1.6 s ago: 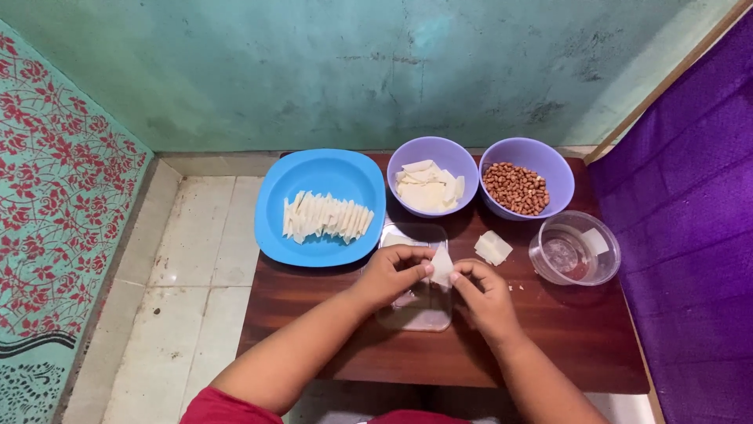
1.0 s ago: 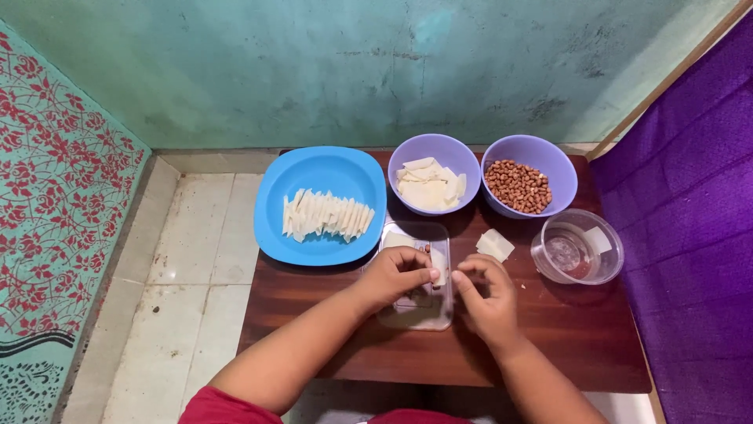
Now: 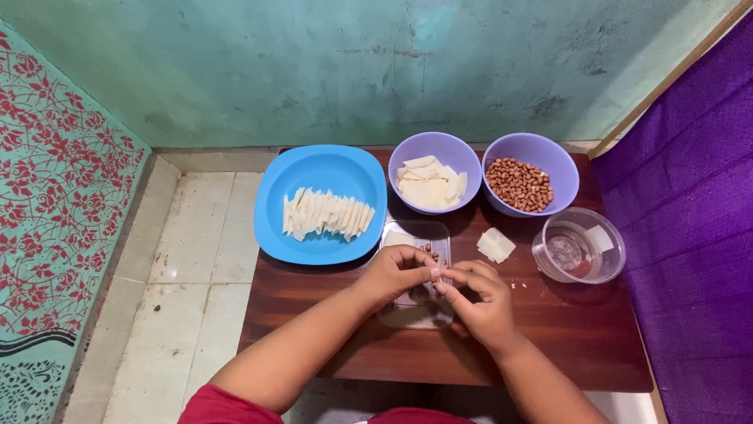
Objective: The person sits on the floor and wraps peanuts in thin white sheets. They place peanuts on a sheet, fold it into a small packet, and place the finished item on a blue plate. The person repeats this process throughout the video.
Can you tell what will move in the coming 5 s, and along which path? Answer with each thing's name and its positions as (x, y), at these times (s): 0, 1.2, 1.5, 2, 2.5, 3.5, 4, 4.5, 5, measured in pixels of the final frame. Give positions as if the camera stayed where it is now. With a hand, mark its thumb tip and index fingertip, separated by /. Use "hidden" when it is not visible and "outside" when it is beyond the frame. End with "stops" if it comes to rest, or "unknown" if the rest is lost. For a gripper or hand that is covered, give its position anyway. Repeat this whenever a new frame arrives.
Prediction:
thin white wrapper sheet: (437, 276) (442, 283) (440, 281) (449, 268) (472, 257) (414, 303) (406, 305) (407, 302) (430, 282)
thin white wrapper sheet: hidden hidden hidden (428, 258) (402, 244) hidden hidden hidden hidden
left hand: (437, 276)/(438, 268) (435, 286)/(437, 282) (426, 279)/(432, 275) (416, 264)/(419, 244) (397, 242)/(402, 220) (429, 265)/(438, 255) (419, 255)/(422, 247) (423, 265)/(426, 258) (428, 295)/(440, 270)
right hand: (438, 288)/(441, 272) (448, 283)/(444, 280) (453, 278)/(451, 278) (462, 274)/(459, 275) (473, 267)/(470, 267) (449, 277)/(445, 271) (418, 319)/(421, 305) (419, 317)/(418, 307) (447, 279)/(443, 287)

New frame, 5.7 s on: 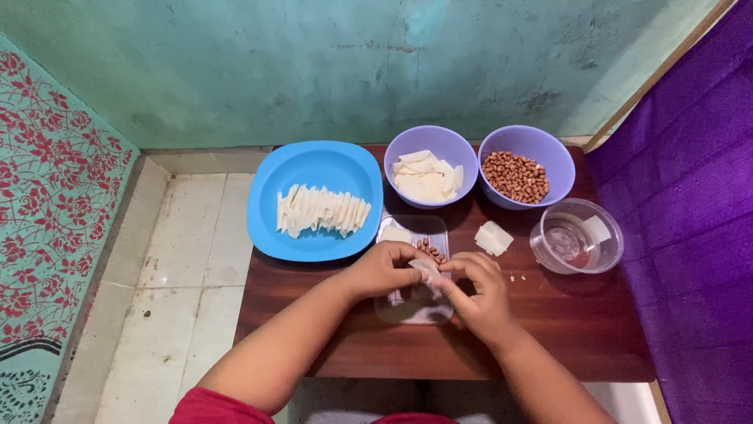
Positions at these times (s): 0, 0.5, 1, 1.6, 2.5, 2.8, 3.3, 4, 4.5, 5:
thin white wrapper sheet: (426, 272) (432, 268) (430, 278) (431, 273) (414, 245) (410, 242) (409, 243) (416, 250) stops
left hand: (419, 278)/(430, 263) (428, 276)/(436, 256) (424, 279)/(427, 273) (423, 265)/(428, 266) (413, 253)/(416, 246) (409, 250)/(413, 242) (408, 251)/(411, 243) (417, 259)/(419, 249) (417, 252)/(422, 251) (418, 254)/(423, 253)
right hand: (436, 279)/(442, 270) (446, 268)/(443, 277) (435, 277)/(439, 273) (432, 281)/(437, 284) (444, 280)/(445, 273) (447, 278)/(445, 272) (462, 278)/(463, 264) (443, 262)/(443, 258) (439, 252)/(442, 246) (428, 269)/(423, 263)

